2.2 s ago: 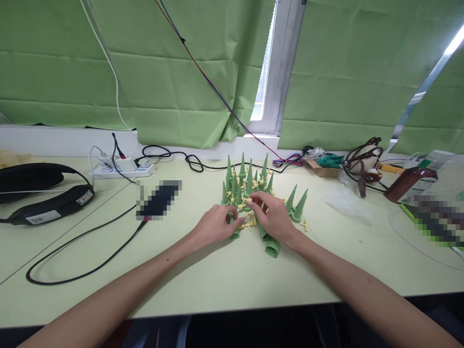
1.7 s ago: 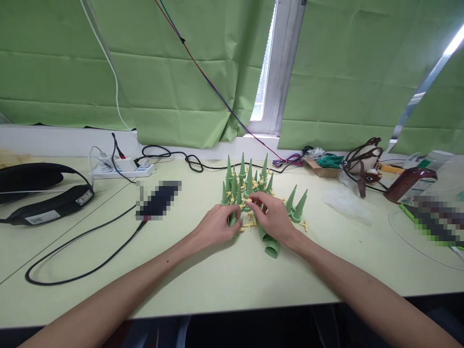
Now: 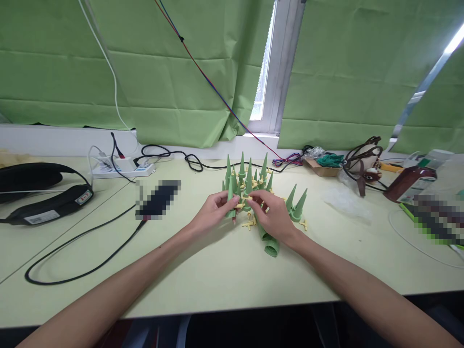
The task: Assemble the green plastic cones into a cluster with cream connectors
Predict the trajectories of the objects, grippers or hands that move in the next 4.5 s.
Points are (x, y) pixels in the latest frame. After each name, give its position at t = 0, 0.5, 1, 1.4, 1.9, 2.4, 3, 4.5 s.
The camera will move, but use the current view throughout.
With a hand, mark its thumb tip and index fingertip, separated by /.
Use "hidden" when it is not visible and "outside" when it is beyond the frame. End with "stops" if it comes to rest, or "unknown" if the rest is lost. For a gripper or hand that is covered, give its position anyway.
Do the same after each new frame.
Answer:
cream plastic connector: (248, 199) (246, 201) (244, 205) (241, 206) stops
right hand: (250, 201)/(247, 200) (249, 202)/(246, 201) (246, 206)/(244, 206) (243, 208)/(241, 209) (243, 210)/(241, 210) (242, 210)/(241, 210) (244, 209)/(242, 211) (243, 209)/(242, 216)

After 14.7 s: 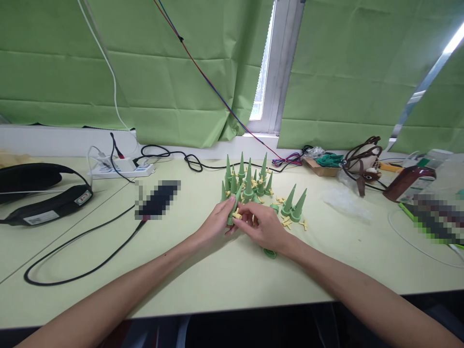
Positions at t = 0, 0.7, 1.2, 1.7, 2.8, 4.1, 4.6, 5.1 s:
green plastic cone: (233, 211) (236, 212) (236, 213) (237, 210) (230, 199) stops
left hand: (238, 196)/(242, 214) (242, 199)/(244, 223) (241, 199)/(243, 224) (243, 202)/(246, 223) (233, 200)/(224, 204) (245, 218)/(240, 223) (248, 226)/(237, 235) (249, 227)/(239, 237)
right hand: (236, 221)/(238, 218) (234, 225)/(239, 222) (237, 226)/(240, 226) (238, 228)/(241, 226) (250, 208)/(247, 208) (255, 200)/(260, 208) (257, 217)/(266, 222) (260, 217)/(265, 223)

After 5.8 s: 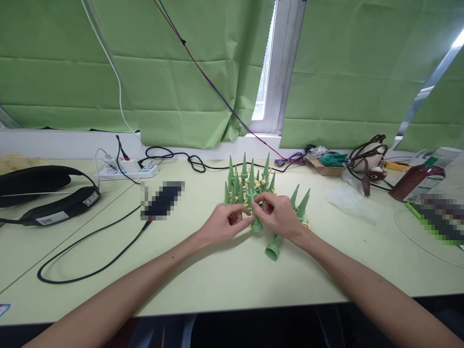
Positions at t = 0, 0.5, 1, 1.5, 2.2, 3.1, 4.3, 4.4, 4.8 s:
green plastic cone: (256, 215) (247, 212) (240, 213) (240, 213) (240, 213) (240, 211) (241, 207) stops
left hand: (252, 218)/(250, 222) (247, 221)/(239, 224) (243, 219)/(234, 223) (245, 218)/(234, 223) (245, 218)/(234, 222) (245, 218)/(234, 222) (248, 213)/(234, 223) stops
right hand: (254, 204)/(256, 209) (259, 197)/(256, 204) (261, 201)/(262, 201) (260, 206)/(258, 203) (262, 209)/(265, 207) (264, 211)/(264, 207) (260, 208)/(260, 201) (261, 208)/(260, 201) (265, 212)/(263, 206)

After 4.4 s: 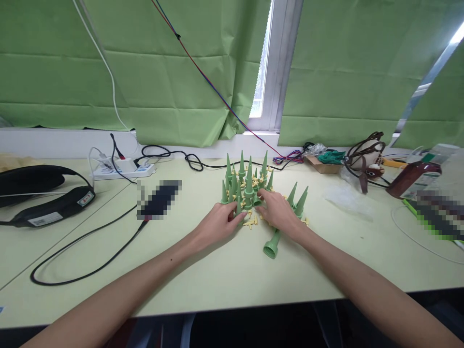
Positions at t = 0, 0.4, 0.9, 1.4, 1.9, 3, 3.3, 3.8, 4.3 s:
cream plastic connector: hidden hidden hidden (250, 223) (248, 218) (248, 212) (252, 210) (250, 211) (252, 202)
left hand: (245, 212)/(232, 222) (246, 212)/(232, 221) (245, 207)/(234, 217) (245, 208)/(232, 217) (245, 207)/(231, 216) (240, 211)/(239, 220) (236, 204)/(234, 203) (237, 201)/(236, 201) (243, 206)/(237, 210)
right hand: (259, 206)/(258, 199) (263, 210)/(260, 204) (254, 211)/(259, 217) (255, 224)/(255, 226) (254, 220)/(254, 222) (252, 215)/(249, 216) (254, 212)/(253, 215) (251, 214)/(250, 217) (257, 203)/(255, 207)

